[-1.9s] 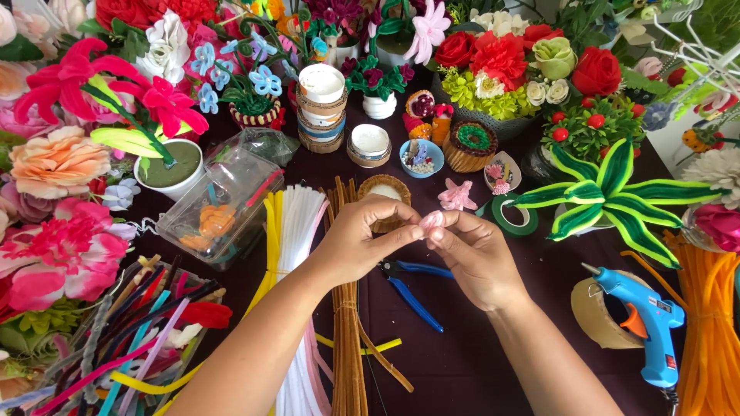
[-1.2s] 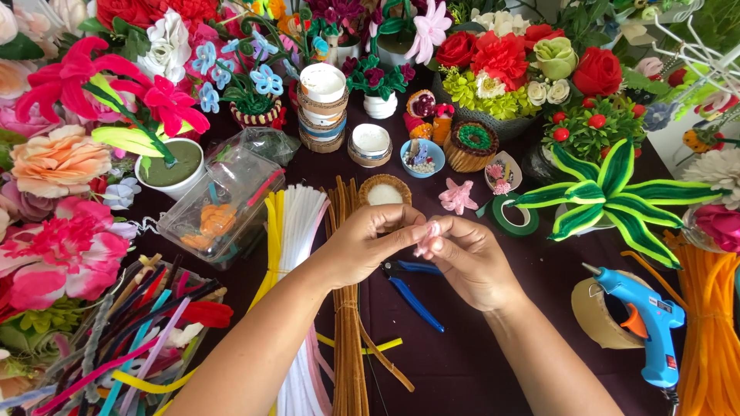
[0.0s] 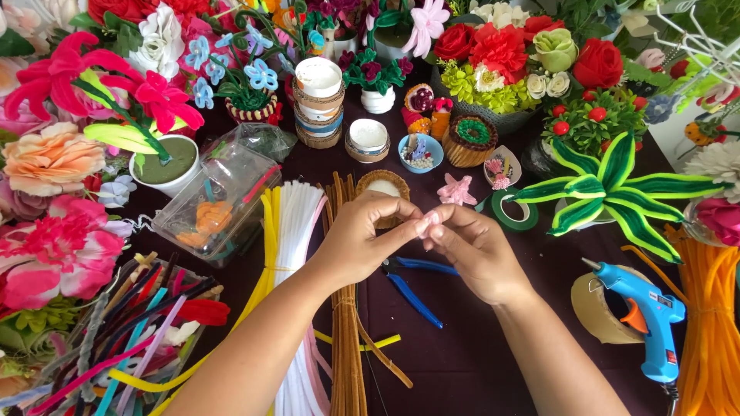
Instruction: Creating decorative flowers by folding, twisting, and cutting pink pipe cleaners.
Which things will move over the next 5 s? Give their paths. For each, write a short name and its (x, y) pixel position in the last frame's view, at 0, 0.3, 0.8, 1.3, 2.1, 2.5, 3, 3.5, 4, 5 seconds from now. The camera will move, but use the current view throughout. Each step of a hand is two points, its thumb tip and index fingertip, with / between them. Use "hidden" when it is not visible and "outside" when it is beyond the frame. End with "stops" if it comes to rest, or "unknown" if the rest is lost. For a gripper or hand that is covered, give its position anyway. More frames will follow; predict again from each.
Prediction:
small pink pipe-cleaner flower bud: (429, 223) (430, 236) (432, 222) (434, 219) (432, 231) (439, 231) (438, 230) (431, 226) (432, 238) (432, 228)
left hand: (423, 223)/(426, 224) (431, 232)/(433, 245) (421, 216)/(422, 218) (439, 234)/(436, 227) (427, 243)/(423, 238) (428, 244)/(428, 241) (421, 238)/(424, 237) (415, 237)/(412, 233) (421, 247)/(417, 243) (431, 246)/(425, 245)
right hand: (433, 228)/(428, 226) (439, 235)/(427, 240) (433, 229)/(431, 224) (440, 220)/(435, 226) (444, 218)/(427, 232) (450, 220)/(437, 233) (449, 217)/(436, 231) (467, 201)/(430, 220) (443, 222)/(427, 234) (441, 214)/(430, 210)

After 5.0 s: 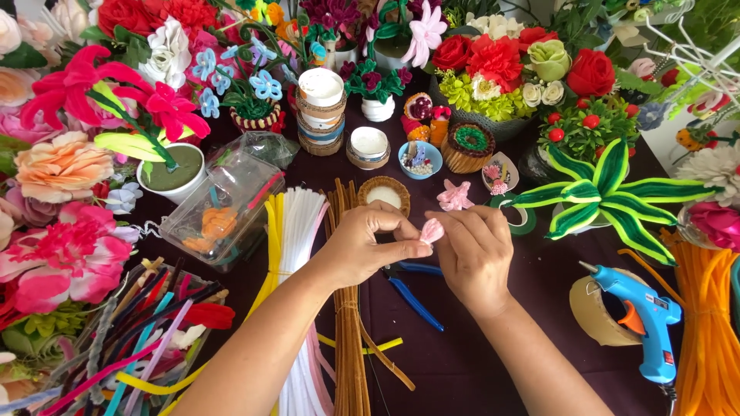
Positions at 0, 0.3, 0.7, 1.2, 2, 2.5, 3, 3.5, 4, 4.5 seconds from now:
small pink pipe-cleaner flower bud: (431, 231) (432, 233) (417, 245) (426, 240) (427, 236) (425, 223) (423, 225) (420, 234) (412, 223) (404, 232)
left hand: (431, 249)/(424, 249) (429, 252)/(422, 249) (417, 260)/(408, 250) (419, 259)/(410, 250) (417, 243)/(411, 242) (414, 232)/(409, 229) (419, 226)/(418, 224) (424, 230)/(424, 237) (414, 215)/(417, 221) (412, 217)/(409, 232)
right hand: (439, 218)/(430, 215) (439, 219)/(424, 215) (419, 233)/(416, 245) (431, 222)/(425, 245) (427, 223)/(425, 244) (424, 222)/(418, 225) (420, 230)/(419, 228) (422, 237)/(419, 237) (412, 236)/(415, 235) (411, 239)/(410, 236)

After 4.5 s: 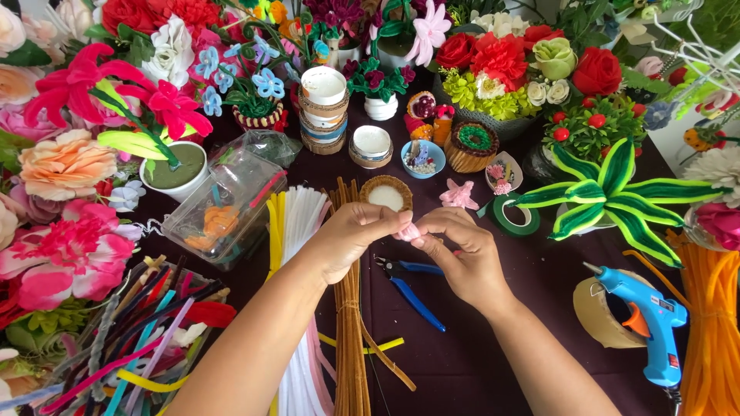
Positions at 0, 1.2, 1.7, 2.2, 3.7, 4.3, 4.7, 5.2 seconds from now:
long pink pipe cleaner: hidden hidden hidden hidden (383, 154) (389, 200) (372, 174) (378, 158)
left hand: (415, 216)/(411, 232) (347, 222)/(303, 233) (343, 213)/(326, 212) (339, 210)/(322, 221) (402, 202)/(414, 185) (403, 203)/(400, 171) (376, 183)/(385, 163) (382, 185)/(390, 166)
right hand: (414, 239)/(413, 236) (318, 373)/(329, 350) (319, 386)/(324, 394) unknown

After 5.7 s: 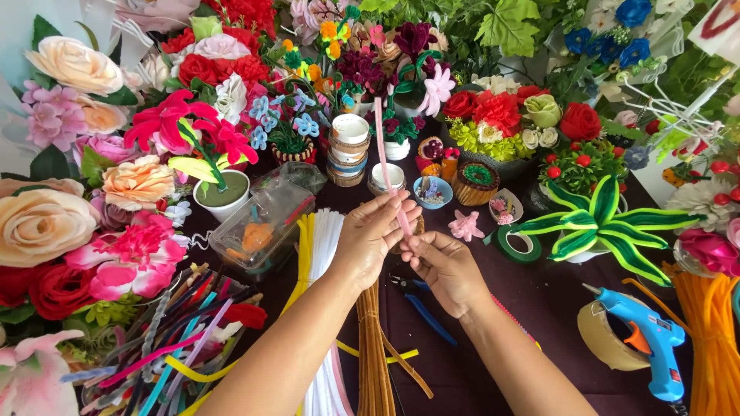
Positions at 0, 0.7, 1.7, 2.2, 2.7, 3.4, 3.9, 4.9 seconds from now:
long pink pipe cleaner: (386, 176) (420, 208) (415, 243) (418, 246) (396, 224) (416, 264) (412, 269) (395, 223)
left hand: (401, 201)/(406, 188) (417, 223)/(422, 213) (421, 222)/(426, 211) (428, 226)/(432, 217) (393, 197)/(398, 190) (438, 243)/(447, 241) (436, 247)/(444, 248) (395, 198)/(400, 188)
right hand: (410, 237)/(411, 244) (447, 217)/(448, 198) (413, 241)/(420, 231) (418, 241)/(421, 237) (409, 244)/(409, 234) (440, 231)/(427, 222) (440, 234)/(432, 238) (399, 255)/(390, 269)

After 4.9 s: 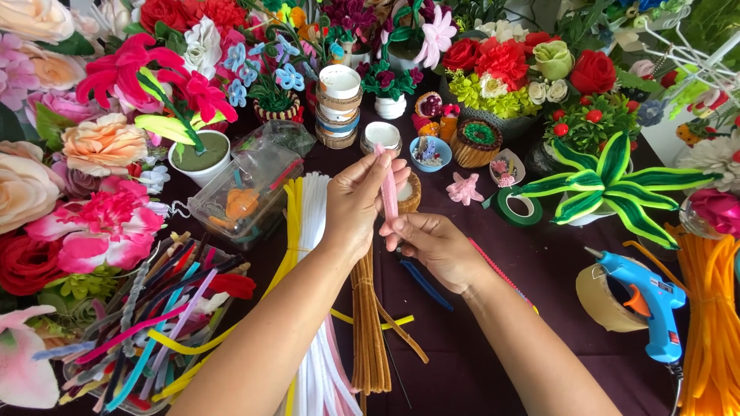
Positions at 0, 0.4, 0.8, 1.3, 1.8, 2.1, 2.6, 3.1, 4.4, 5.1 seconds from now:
long pink pipe cleaner: (387, 187) (384, 188) (385, 188) (404, 180) (411, 183) (416, 183) (415, 184) (410, 186) (367, 167) (376, 178)
blue-handled wire cutters: (419, 275) (419, 275) (414, 259) (427, 215) (430, 218) (431, 216) (425, 211) (420, 216) (431, 220) (412, 233)
left hand: (387, 159)/(393, 149) (390, 164)/(394, 148) (389, 173)/(392, 146) (403, 176)/(409, 157) (413, 182)/(418, 174) (416, 186)/(431, 179) (424, 192)/(439, 173) (419, 186)/(438, 186) (359, 148)/(367, 134) (373, 154)/(379, 141)
right hand: (392, 221)/(383, 237) (397, 264)/(397, 233) (419, 288)/(430, 241) (431, 227)/(399, 216) (437, 225)/(403, 209) (435, 222)/(405, 213) (429, 213)/(407, 229) (424, 214)/(405, 236) (423, 239)/(421, 203) (407, 252)/(406, 209)

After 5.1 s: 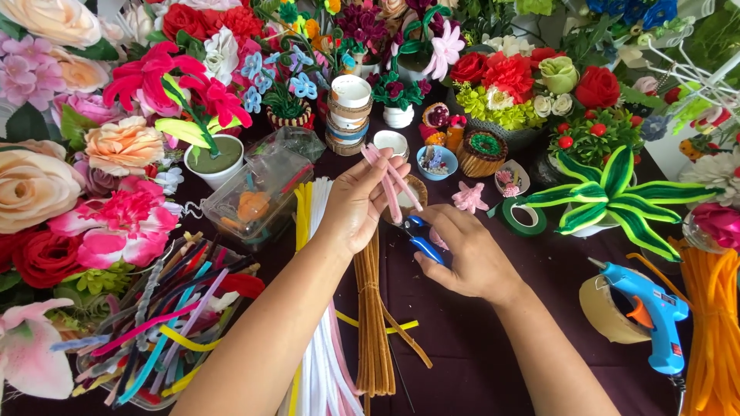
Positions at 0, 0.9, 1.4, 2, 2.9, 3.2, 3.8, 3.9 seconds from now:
long pink pipe cleaner: (387, 185) (367, 170) (412, 203) (403, 254) stops
short pink pipe cleaner piece: (404, 185) (382, 167) (426, 203) (440, 190) (428, 233) (430, 224) stops
blue-handled wire cutters: (421, 238) (412, 249) (417, 278) stops
left hand: (384, 161)/(390, 149) (360, 149)/(363, 135) (415, 177)/(421, 162) (436, 202)/(437, 184) (434, 201)/(431, 185) (433, 201)/(432, 187) (426, 198)/(427, 184) (426, 198)/(427, 184)
right hand: (416, 257)/(415, 216) (407, 275)/(413, 235) (442, 217)/(437, 204) (438, 213)/(439, 207) (419, 232)/(415, 224) (426, 224)/(420, 228) (424, 228)/(416, 214) (424, 229)/(417, 215)

